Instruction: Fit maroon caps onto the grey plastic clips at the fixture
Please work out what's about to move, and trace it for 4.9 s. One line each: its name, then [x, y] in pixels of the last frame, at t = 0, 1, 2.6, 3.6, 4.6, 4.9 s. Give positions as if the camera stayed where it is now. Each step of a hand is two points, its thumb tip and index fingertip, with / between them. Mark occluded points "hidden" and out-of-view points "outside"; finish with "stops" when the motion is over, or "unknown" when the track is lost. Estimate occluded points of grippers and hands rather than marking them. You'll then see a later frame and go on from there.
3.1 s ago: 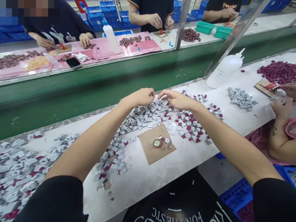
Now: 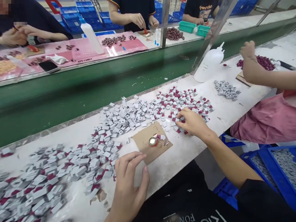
large white glue bottle: [209, 65] [209, 65] [206, 66] [204, 150] [182, 169] [184, 169]
grey clip with maroon cap: [178, 120] [161, 141] hidden hidden hidden hidden
left hand: [140, 166]/[145, 158] [143, 152]/[145, 147] unknown
right hand: [178, 121]/[178, 121] [166, 143]/[163, 144] [201, 65]/[217, 58] [212, 168]/[192, 127] [177, 178]/[171, 158] [179, 176]/[174, 156]

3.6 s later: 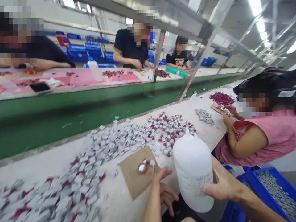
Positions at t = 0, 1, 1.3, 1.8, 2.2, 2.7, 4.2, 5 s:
large white glue bottle: [193, 171] [170, 199] [172, 199] [172, 199] [174, 201] [174, 202] [189, 121] [179, 100]
left hand: [193, 219]/[174, 168] [174, 195]/[172, 187] [172, 194]/[174, 188] [171, 192]/[173, 187] [172, 194]/[174, 188] [170, 193]/[175, 190] [160, 174]/[151, 153] [122, 139]/[116, 137]
right hand: [201, 189]/[182, 149] [171, 209]/[164, 186] [172, 207]/[166, 183] [172, 205]/[167, 184] [173, 205]/[169, 185] [172, 204]/[169, 186] [185, 136]/[185, 112] [175, 105]/[182, 99]

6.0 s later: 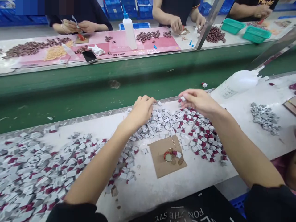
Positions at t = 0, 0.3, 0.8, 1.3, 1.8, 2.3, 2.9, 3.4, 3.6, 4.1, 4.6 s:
grey clip with maroon cap: [182, 99] [194, 137] [191, 150] [186, 153] [182, 154] [180, 156] [182, 156] [191, 144] [190, 143] [186, 144] [181, 144]
grey plastic clip: hidden hidden [166, 127] [162, 163] [167, 158] [166, 152] [167, 148] [180, 146] [176, 143] stops
left hand: [150, 106]/[156, 105] [157, 103]/[163, 105] [162, 126]/[163, 123] [160, 168]/[163, 159] [165, 164]/[168, 155] [164, 155]/[165, 149] [166, 150]/[167, 145] [181, 144]/[181, 140] [177, 140]/[176, 137] [181, 141]/[180, 138] [179, 144]/[178, 140]
right hand: [180, 95]/[178, 98] [191, 136]/[188, 130] [190, 151]/[189, 146] [187, 155]/[188, 150] [185, 158]/[185, 155] [183, 159]/[181, 158] [184, 157]/[185, 155] [192, 141]/[194, 142] [191, 142]/[194, 142] [187, 141]/[190, 140] [178, 145]/[181, 144]

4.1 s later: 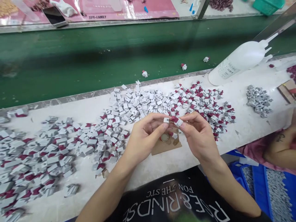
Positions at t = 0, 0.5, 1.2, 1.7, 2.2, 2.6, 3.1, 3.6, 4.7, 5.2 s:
grey clip with maroon cap: [177, 121] [172, 121] [108, 78] [126, 67] [122, 70] [89, 96] stops
grey plastic clip: [166, 120] [167, 120] [103, 78] [123, 67] [119, 70] [85, 97] stops
grey clip with maroon cap: [145, 74] [145, 74] [130, 63] [175, 51] [187, 58] hidden hidden hidden hidden hidden
grey clip with maroon cap: hidden hidden hidden hidden hidden [205, 103] [208, 108] [189, 128] [172, 139] [183, 129]
grey plastic clip: hidden hidden hidden hidden hidden hidden hidden [180, 128] [153, 129] [167, 127]
left hand: [172, 122]/[171, 119] [170, 125]/[169, 122] [110, 83]/[106, 80] [129, 76]/[123, 72] [127, 76]/[119, 68] [146, 102]/[145, 94] [163, 114]/[166, 113] [188, 129]/[186, 127] [157, 129]/[154, 126] [174, 130]/[172, 125]
right hand: [179, 122]/[182, 121] [169, 126]/[172, 126] [132, 64]/[130, 67] [172, 57]/[170, 55] [184, 63]/[181, 59] [203, 106]/[203, 107] [201, 112]/[202, 105] [185, 132]/[190, 131] [175, 140]/[172, 142] [185, 129]/[187, 128]

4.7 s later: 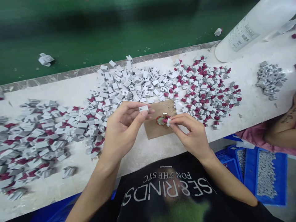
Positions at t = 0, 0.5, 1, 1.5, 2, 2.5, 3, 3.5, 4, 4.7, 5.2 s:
grey clip with maroon cap: [167, 121] [181, 108] [181, 102] [179, 107] [193, 82] [149, 18] [114, 18] [55, 17] stops
grey plastic clip: [144, 109] [161, 106] [169, 101] [172, 107] [186, 81] [143, 16] [109, 17] [51, 18] stops
grey clip with maroon cap: [218, 32] [218, 32] [218, 32] [218, 32] [218, 32] [218, 32] [218, 32] outside [209, 5] [166, 121] [166, 122]
left hand: [149, 110]/[146, 108] [170, 111]/[167, 105] [176, 107]/[175, 103] [180, 113]/[180, 110] [187, 94]/[182, 91] [143, 38]/[134, 41] [138, 48]/[133, 37] [170, 48]/[170, 49] [180, 65]/[182, 64] [169, 83]/[174, 83] [172, 81]/[176, 81]
right hand: [172, 123]/[168, 125] [182, 110]/[185, 109] [182, 104]/[179, 103] [179, 108]/[177, 107] [186, 92]/[181, 90] [204, 80]/[206, 80] [221, 68]/[213, 75] [210, 75]/[207, 74] [185, 57]/[189, 57] [170, 123]/[167, 125] [171, 124]/[169, 125]

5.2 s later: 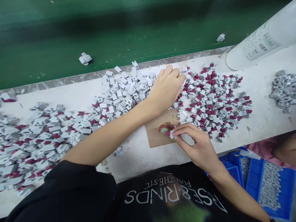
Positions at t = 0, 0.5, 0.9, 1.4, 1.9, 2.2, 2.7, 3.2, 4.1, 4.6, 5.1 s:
grey clip with maroon cap: [170, 134] [177, 129] [225, 80] [237, 78] [261, 64] [246, 70] [237, 74] [227, 81] [134, 37] [125, 41] [140, 48]
grey plastic clip: hidden [182, 86] [186, 80] [200, 78] [209, 71] [212, 73] [207, 81] [204, 84] [129, 39] [120, 41] [136, 48]
grey clip with maroon cap: [221, 38] [221, 38] [221, 38] [221, 38] [221, 38] [221, 38] [221, 38] [221, 38] [221, 38] [138, 34] [191, 91]
left hand: [179, 90]/[183, 90] [183, 91]/[184, 84] [190, 88]/[180, 84] [196, 90]/[184, 87] [207, 81]/[196, 78] [209, 85]/[197, 81] [203, 99]/[197, 89] [197, 100]/[194, 93] [134, 50]/[131, 46] [128, 51]/[120, 44] [139, 61]/[139, 48]
right hand: [175, 136]/[173, 138] [179, 131]/[179, 133] [205, 92]/[204, 90] [213, 91]/[211, 95] [218, 86]/[216, 83] [211, 87]/[211, 86] [199, 95]/[205, 91] [200, 98]/[204, 94] [174, 67]/[171, 61] [135, 50]/[133, 47] [188, 99]/[185, 96]

